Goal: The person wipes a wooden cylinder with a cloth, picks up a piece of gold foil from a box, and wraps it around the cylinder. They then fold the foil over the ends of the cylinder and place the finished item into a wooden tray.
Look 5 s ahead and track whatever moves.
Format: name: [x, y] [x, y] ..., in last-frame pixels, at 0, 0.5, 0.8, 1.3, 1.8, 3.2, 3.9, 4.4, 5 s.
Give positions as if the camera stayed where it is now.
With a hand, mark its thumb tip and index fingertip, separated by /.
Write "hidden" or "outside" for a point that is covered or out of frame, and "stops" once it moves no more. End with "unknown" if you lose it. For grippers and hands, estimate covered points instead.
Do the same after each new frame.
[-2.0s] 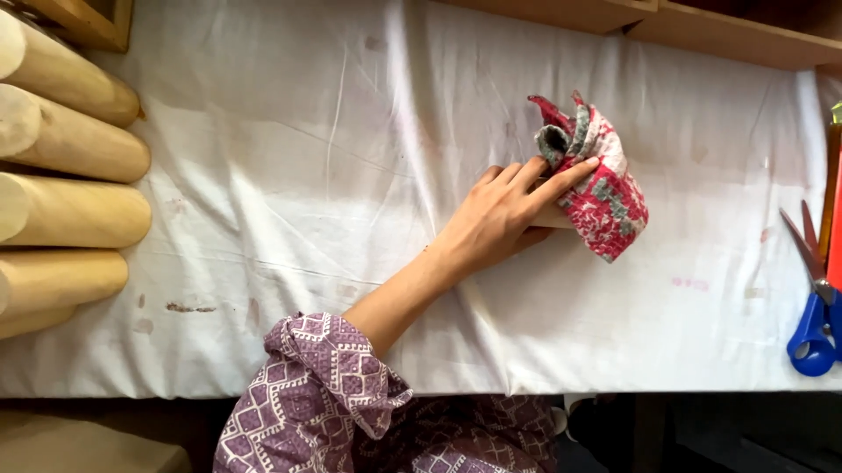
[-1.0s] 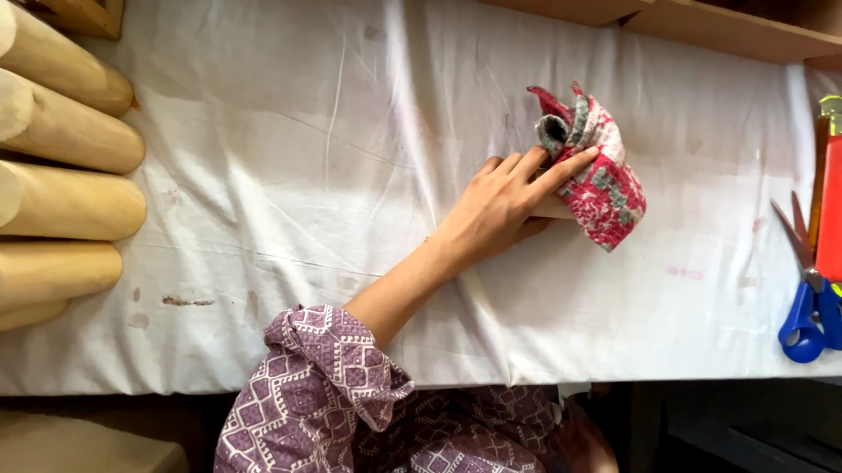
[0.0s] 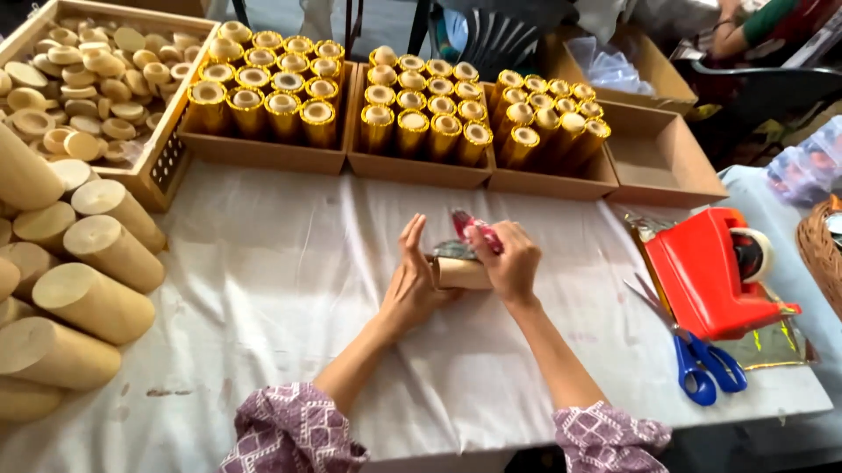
red and white patterned cloth: [476, 236] [464, 265] [496, 232] [536, 228] [512, 237] [521, 228] [597, 247] stops
wooden cylinder: [464, 273] [450, 271] [475, 270] [492, 257] [480, 267] [486, 272] [453, 250] [477, 232] [477, 242]
left hand: [461, 285]/[418, 217] [464, 292]/[418, 219] [467, 299]/[446, 248] [480, 282]/[464, 241] [465, 287]/[442, 238] [467, 294]/[454, 245] [464, 268]/[436, 234] [448, 254]/[421, 223] [437, 239]/[412, 209]
right hand: [462, 237]/[480, 242] [449, 278]/[457, 249] [486, 225]/[494, 234] [584, 223]/[553, 200] [500, 234]/[510, 224] [518, 217]/[517, 227] [442, 281]/[457, 232] [457, 266]/[489, 230] [495, 252]/[485, 231]

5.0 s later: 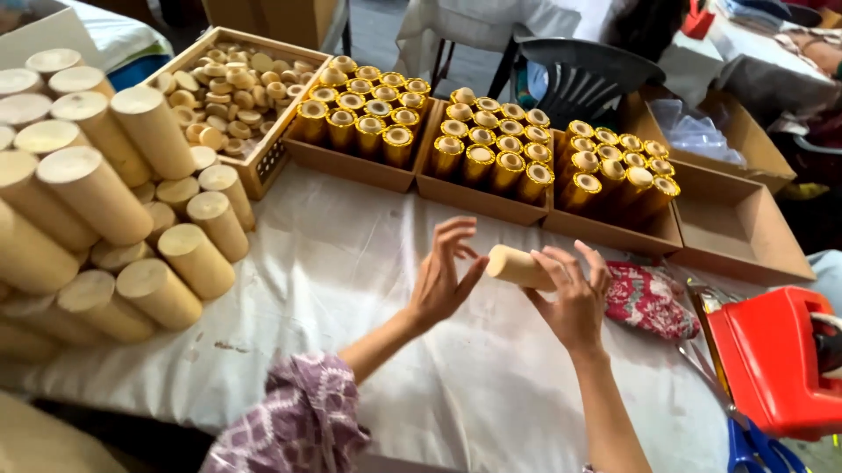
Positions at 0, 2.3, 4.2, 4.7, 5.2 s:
left hand: [483, 254]/[463, 224] outside outside outside outside

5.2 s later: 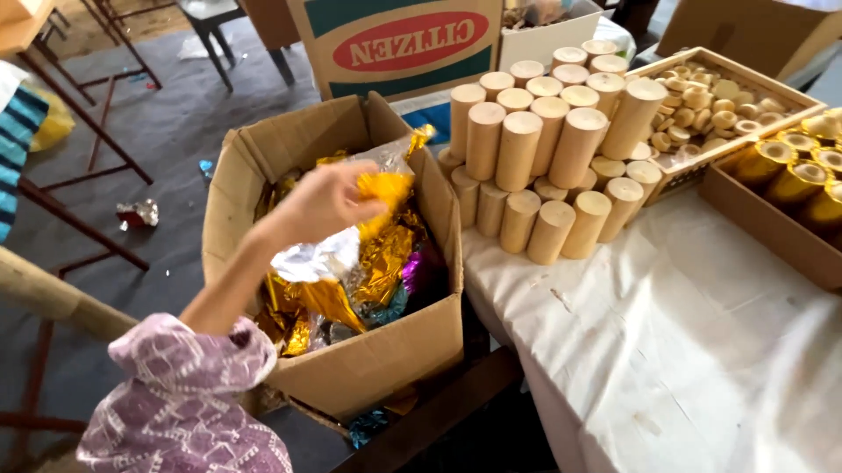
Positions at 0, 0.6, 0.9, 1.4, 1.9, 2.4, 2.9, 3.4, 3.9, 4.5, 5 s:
gold foil sheet with silver back: [350, 230] [485, 252] [506, 250] [520, 264] [605, 280] [839, 380] outside outside outside outside outside
left hand: [381, 204]/[380, 170] [425, 309]/[420, 226] [402, 292]/[402, 218] [422, 288]/[402, 238] [366, 282]/[360, 265] [493, 261]/[501, 229] outside outside outside [831, 428]/outside [830, 457]/outside
right hand: [713, 356]/[785, 277] [525, 324]/[532, 317] [538, 325]/[542, 319] [571, 333]/[574, 321] [666, 349]/[666, 337] outside outside outside outside outside outside

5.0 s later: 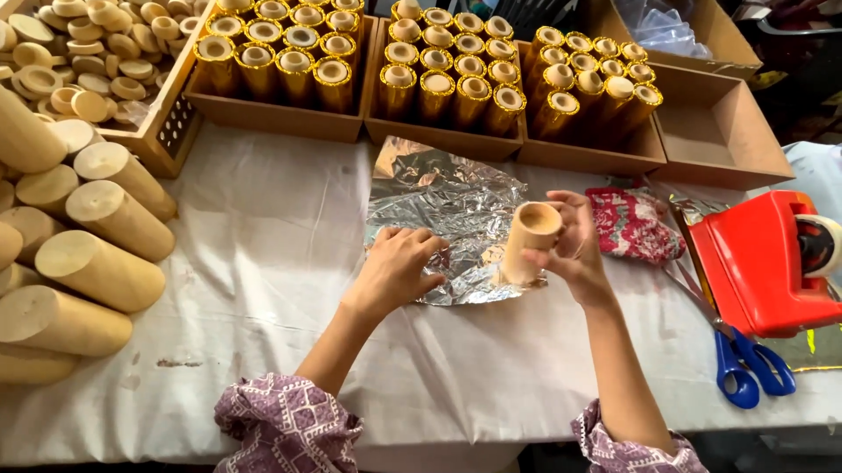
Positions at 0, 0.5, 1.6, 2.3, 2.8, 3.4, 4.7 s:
wooden cylinder: [530, 243] [503, 270] [508, 273] [508, 269] [505, 267] [501, 270] [497, 266]
left hand: [443, 281]/[445, 251] [444, 263]/[445, 234] [484, 303]/[510, 253] [478, 294]/[493, 270] [478, 288]/[492, 259] [476, 288]/[488, 260] [471, 272]/[478, 248]
right hand: [521, 263]/[535, 203] [505, 297]/[500, 242] [519, 298]/[503, 254] [512, 297]/[504, 247] [511, 286]/[502, 250] [511, 269]/[503, 254] [503, 284]/[497, 255]

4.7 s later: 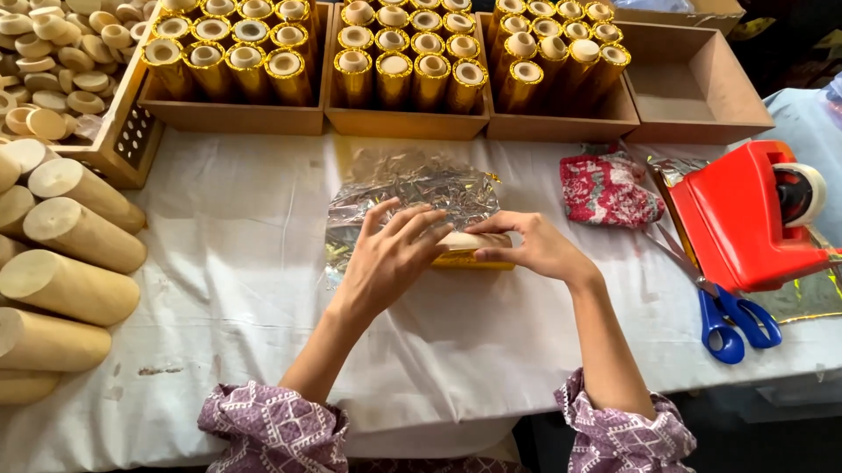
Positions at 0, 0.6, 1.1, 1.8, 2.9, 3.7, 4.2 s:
gold foil sheet with silver back: [416, 210] [422, 227] [423, 220] [420, 216] [421, 225] [430, 235] [426, 235]
left hand: [441, 252]/[446, 227] [447, 271]/[459, 251] [429, 252]/[446, 232] [451, 266]/[461, 232] [445, 262]/[458, 229] [400, 212]/[382, 180] [370, 203]/[364, 198]
right hand: [477, 261]/[470, 232] [481, 248]/[471, 229] [481, 242]/[470, 230] [482, 232]/[480, 231] [499, 224]/[506, 226] [492, 243]/[483, 231] [495, 240]/[483, 229]

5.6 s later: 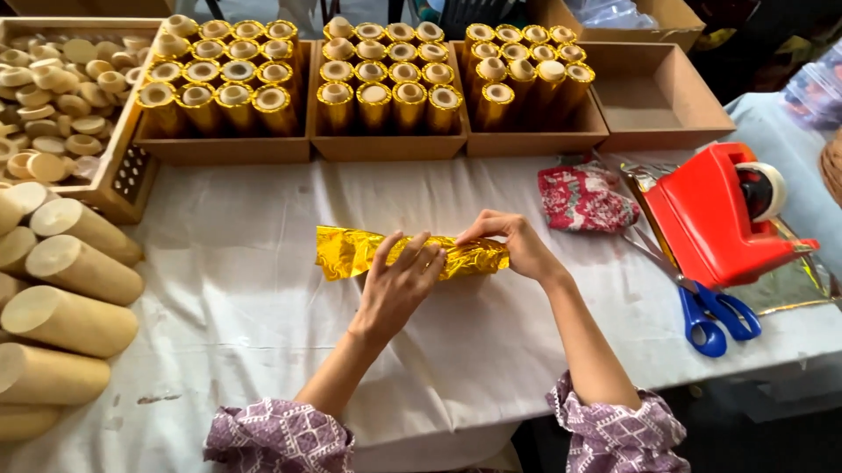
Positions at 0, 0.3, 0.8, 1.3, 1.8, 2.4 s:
gold foil sheet with silver back: [413, 255] [419, 249] [406, 243] [410, 241] [414, 241] [415, 235]
left hand: [425, 276]/[441, 251] [430, 269]/[443, 253] [432, 263]/[446, 243] [419, 263]/[436, 237] [363, 230]/[375, 219] [341, 206]/[288, 177]
right hand: [481, 242]/[460, 241] [482, 242]/[462, 239] [468, 278]/[459, 241] [480, 265]/[458, 241] [478, 253]/[463, 234] [485, 239]/[472, 222]

